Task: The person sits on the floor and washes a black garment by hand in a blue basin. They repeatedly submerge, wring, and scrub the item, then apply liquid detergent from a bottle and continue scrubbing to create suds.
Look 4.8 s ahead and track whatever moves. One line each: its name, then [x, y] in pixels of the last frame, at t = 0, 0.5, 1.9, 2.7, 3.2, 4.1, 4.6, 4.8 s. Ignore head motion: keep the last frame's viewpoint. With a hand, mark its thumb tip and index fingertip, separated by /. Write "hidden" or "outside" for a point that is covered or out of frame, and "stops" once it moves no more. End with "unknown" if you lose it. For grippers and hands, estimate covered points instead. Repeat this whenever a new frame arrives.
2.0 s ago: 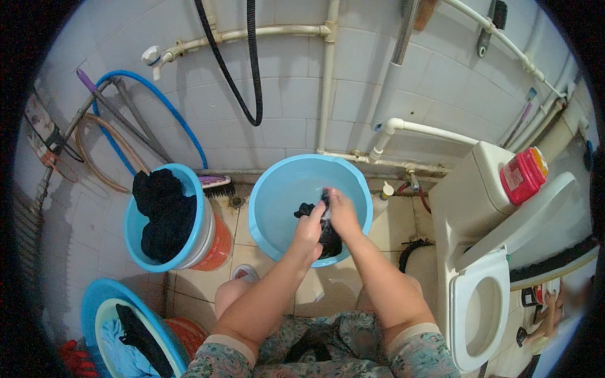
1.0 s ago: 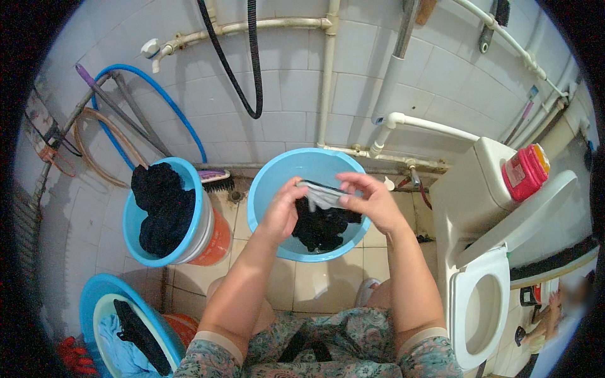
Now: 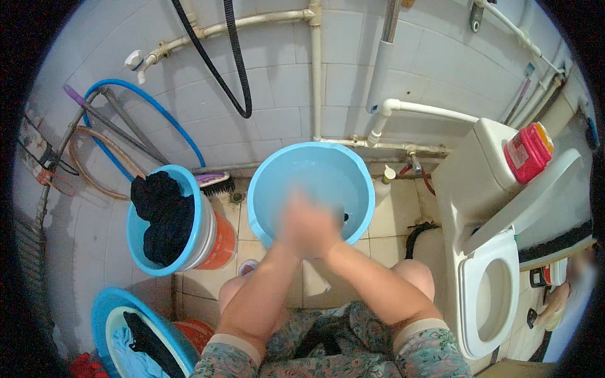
black underwear with grey lining: [326, 217] [325, 212] [369, 246] [433, 249] [420, 237] [423, 255] [432, 273] [428, 258]
left hand: [314, 191]/[323, 190] [297, 189]/[311, 190] [366, 190]/[376, 199] [406, 189]/[425, 192] [402, 205]/[416, 209] [426, 222]/[427, 227] [442, 236]/[445, 243] [442, 213]/[446, 226]
right hand: [292, 210]/[300, 200] [282, 227]/[293, 219] [366, 255]/[375, 256] [456, 255]/[447, 243] [446, 239]/[442, 228] [430, 256]/[435, 251] [456, 251]/[455, 242] [435, 259]/[439, 232]

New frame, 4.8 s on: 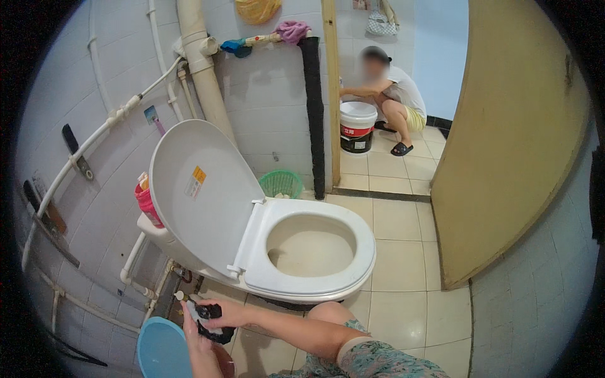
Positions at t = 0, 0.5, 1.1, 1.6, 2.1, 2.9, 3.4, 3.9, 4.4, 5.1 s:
black underwear with grey lining: [212, 323] [204, 302] [222, 309] [235, 309] [212, 313] [226, 313] [199, 306] [216, 313] [221, 319] [221, 320]
left hand: [180, 300]/[196, 297] [190, 296]/[203, 301] [189, 280]/[200, 277] [204, 283]/[221, 282] [181, 289]/[194, 288] [192, 301]/[201, 288] [197, 309]/[199, 293] [170, 292]/[188, 290] [197, 301]/[202, 293] [199, 297]/[206, 294]
right hand: [205, 325]/[197, 306] [208, 310]/[213, 309] [217, 296]/[219, 292] [208, 291]/[219, 291] [218, 294]/[224, 296] [200, 309]/[195, 291] [202, 314]/[189, 301] [215, 300]/[219, 305] [200, 307]/[189, 289] [204, 296]/[207, 307]

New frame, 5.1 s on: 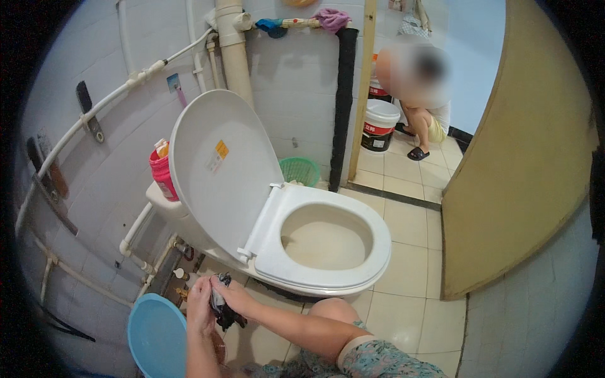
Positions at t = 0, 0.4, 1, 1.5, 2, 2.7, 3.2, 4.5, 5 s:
black underwear with grey lining: [225, 307] [231, 303] [245, 307] [241, 314] [236, 312] [192, 304] [262, 313] [256, 306] [258, 315]
left hand: [205, 280]/[212, 278] [214, 300]/[210, 290] [199, 279]/[207, 269] [203, 280]/[218, 269] [200, 283]/[207, 271] [147, 279]/[163, 271] [199, 284]/[209, 278] unknown
right hand: [210, 280]/[211, 291] [212, 279]/[206, 276] [206, 301]/[191, 282] [213, 278]/[207, 261] [204, 286]/[198, 265] [209, 301]/[208, 295] [204, 301]/[206, 296] [207, 296]/[198, 279] [204, 307]/[192, 292]

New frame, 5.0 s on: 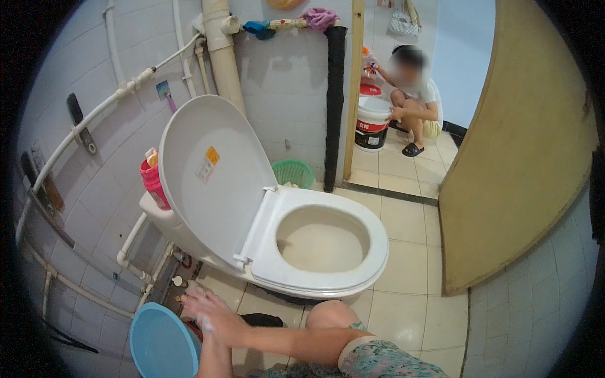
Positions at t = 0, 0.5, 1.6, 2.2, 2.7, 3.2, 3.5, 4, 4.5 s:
black underwear with grey lining: [257, 320] [257, 307] [257, 304] [240, 313] [251, 320] [238, 323] [256, 320] [226, 309] [219, 308]
left hand: [197, 292]/[204, 279] [206, 293]/[212, 281] [193, 299]/[200, 287] [198, 293]/[207, 286] [190, 295]/[200, 284] [207, 293]/[220, 284] [203, 296]/[208, 280] [198, 289]/[207, 281] [200, 305]/[205, 296]
right hand: [202, 314]/[189, 300] [203, 299]/[194, 283] [201, 306]/[191, 291] [203, 292]/[195, 282] [199, 314]/[188, 295] [209, 285]/[199, 277] [206, 299]/[195, 282] [217, 273]/[210, 282] [220, 265]/[218, 267]

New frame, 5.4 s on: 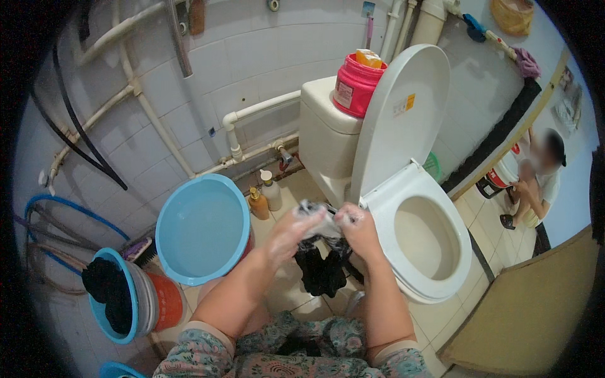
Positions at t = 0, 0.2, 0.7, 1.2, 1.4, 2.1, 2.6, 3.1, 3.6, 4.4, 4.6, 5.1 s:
black underwear with grey lining: [321, 253] [305, 227] [321, 264] [313, 227] [311, 232] [318, 237] [347, 269] [321, 222] [346, 262] [336, 258] [319, 223] [323, 273]
left hand: [321, 208]/[325, 211] [280, 178]/[293, 183] [311, 204]/[323, 208] [293, 183]/[308, 191] [288, 180]/[302, 190] [309, 206]/[325, 195] [308, 209]/[322, 196] [312, 214]/[325, 199] [311, 204]/[327, 194] [304, 204]/[320, 193] [315, 213]/[327, 200] [311, 211]/[327, 204]
right hand: [334, 214]/[338, 218] [328, 227]/[332, 228] [314, 216]/[327, 222] [318, 224]/[314, 223] [313, 228]/[316, 222] [308, 223]/[322, 193] [309, 221]/[318, 195] [314, 218]/[320, 192] [313, 213]/[316, 192] [303, 232]/[309, 203] [316, 213]/[321, 192] [322, 211]/[327, 185]

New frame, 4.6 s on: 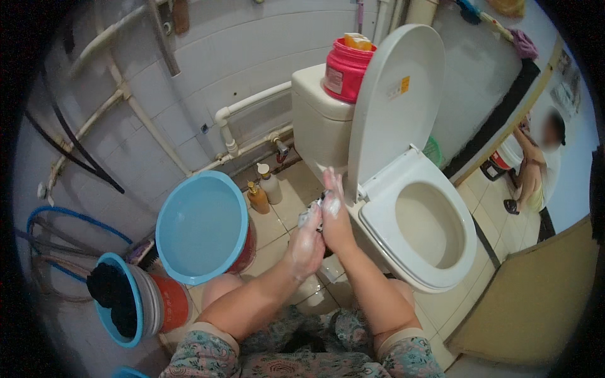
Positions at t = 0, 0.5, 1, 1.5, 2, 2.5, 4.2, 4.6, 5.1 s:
black underwear with grey lining: [317, 214] [323, 266] [331, 236] [319, 249] [305, 244] [319, 259] [315, 250] [300, 213] [319, 237]
left hand: [311, 204]/[323, 189] [307, 202]/[324, 194] [305, 194]/[319, 190] [309, 195]/[327, 198] [300, 188]/[315, 195] [299, 200]/[312, 190] [328, 208]/[330, 212] [284, 179]/[296, 191] [303, 195]/[318, 201]
right hand: [313, 204]/[317, 181] [318, 202]/[323, 175] [306, 217]/[301, 194] [335, 195]/[311, 190] [321, 212]/[306, 193] [303, 216]/[300, 194] [332, 197]/[341, 212] [288, 238]/[303, 238] [319, 206]/[324, 212]

